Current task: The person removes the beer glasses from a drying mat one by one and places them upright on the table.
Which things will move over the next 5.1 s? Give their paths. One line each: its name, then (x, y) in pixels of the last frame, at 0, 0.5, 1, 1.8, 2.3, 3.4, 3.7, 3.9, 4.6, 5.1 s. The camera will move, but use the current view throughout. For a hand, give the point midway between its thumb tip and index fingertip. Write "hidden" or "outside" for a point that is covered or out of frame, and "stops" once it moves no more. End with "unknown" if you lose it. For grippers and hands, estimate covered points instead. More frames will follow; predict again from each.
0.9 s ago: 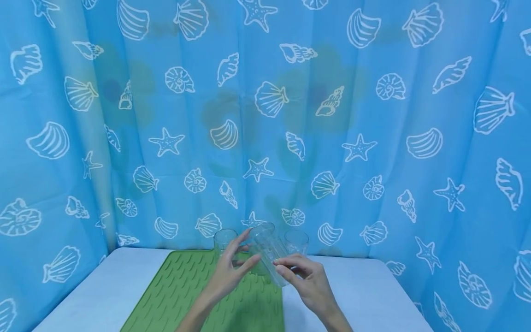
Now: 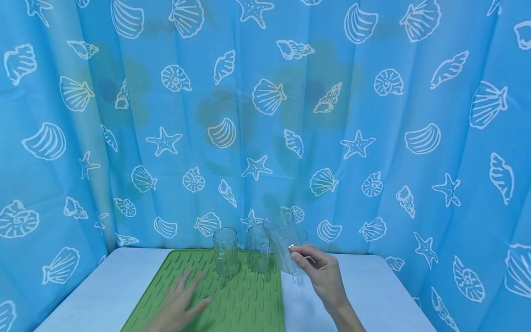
clear glass beer mug: (285, 243) (296, 239) (307, 235) (321, 234) (325, 235) (328, 253) (326, 257) (325, 258) (327, 253) (327, 252)
left hand: (216, 278) (201, 298) (201, 301) unknown
right hand: (295, 248) (307, 242) (317, 239) (330, 236) (334, 236) (334, 249) (332, 252) stops

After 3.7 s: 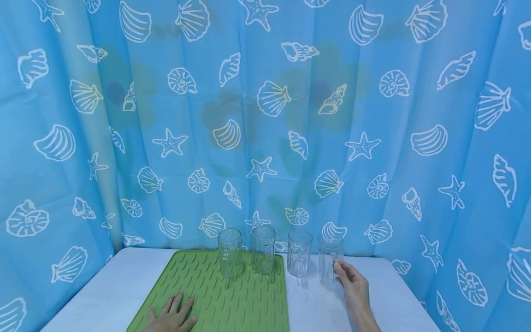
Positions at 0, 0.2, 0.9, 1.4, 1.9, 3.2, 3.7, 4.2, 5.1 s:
right hand: (336, 254) (336, 255) (333, 257) (334, 258) (336, 260) (315, 263) (293, 268) (280, 268) (271, 251)

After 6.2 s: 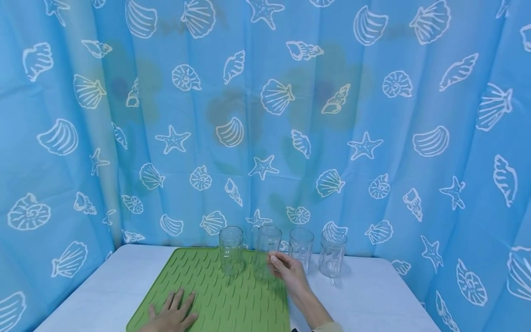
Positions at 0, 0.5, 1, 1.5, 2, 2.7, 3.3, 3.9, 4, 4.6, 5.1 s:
clear glass beer mug: (269, 252) (275, 254) (277, 251) (275, 249) (275, 242) (285, 234) stops
right hand: (274, 251) (280, 253) (281, 252) (281, 252) (286, 245) (300, 238) (304, 236) stops

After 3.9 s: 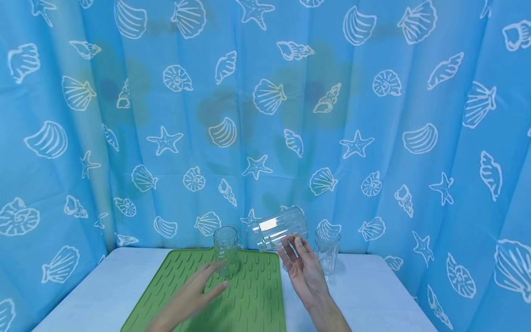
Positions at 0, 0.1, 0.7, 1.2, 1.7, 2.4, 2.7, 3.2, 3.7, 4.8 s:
clear glass beer mug: (279, 230) (279, 230) (278, 229) (277, 229) (274, 230) (271, 241) (268, 248) (267, 257) (268, 259) (284, 260)
left hand: (235, 266) (241, 259) (259, 231) (258, 229) (256, 228) (255, 227) (259, 230) (262, 234) (259, 232) (222, 276)

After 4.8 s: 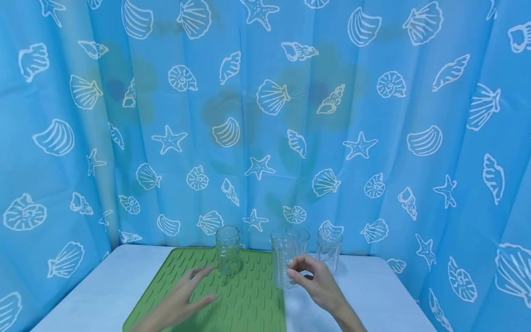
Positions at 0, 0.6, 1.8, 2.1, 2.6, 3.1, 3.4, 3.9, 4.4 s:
clear glass beer mug: (285, 260) (291, 258) (293, 267) (295, 274) (297, 280) stops
left hand: (224, 274) (204, 293) (199, 299) stops
right hand: (291, 264) (297, 267) (299, 275) (300, 280) (303, 286) (305, 291) stops

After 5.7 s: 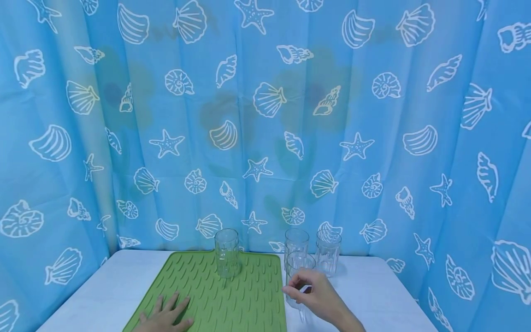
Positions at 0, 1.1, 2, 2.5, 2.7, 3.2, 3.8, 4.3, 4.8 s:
right hand: (289, 284) (263, 294) (244, 288) (241, 285) (238, 275) (230, 264) (227, 263) stops

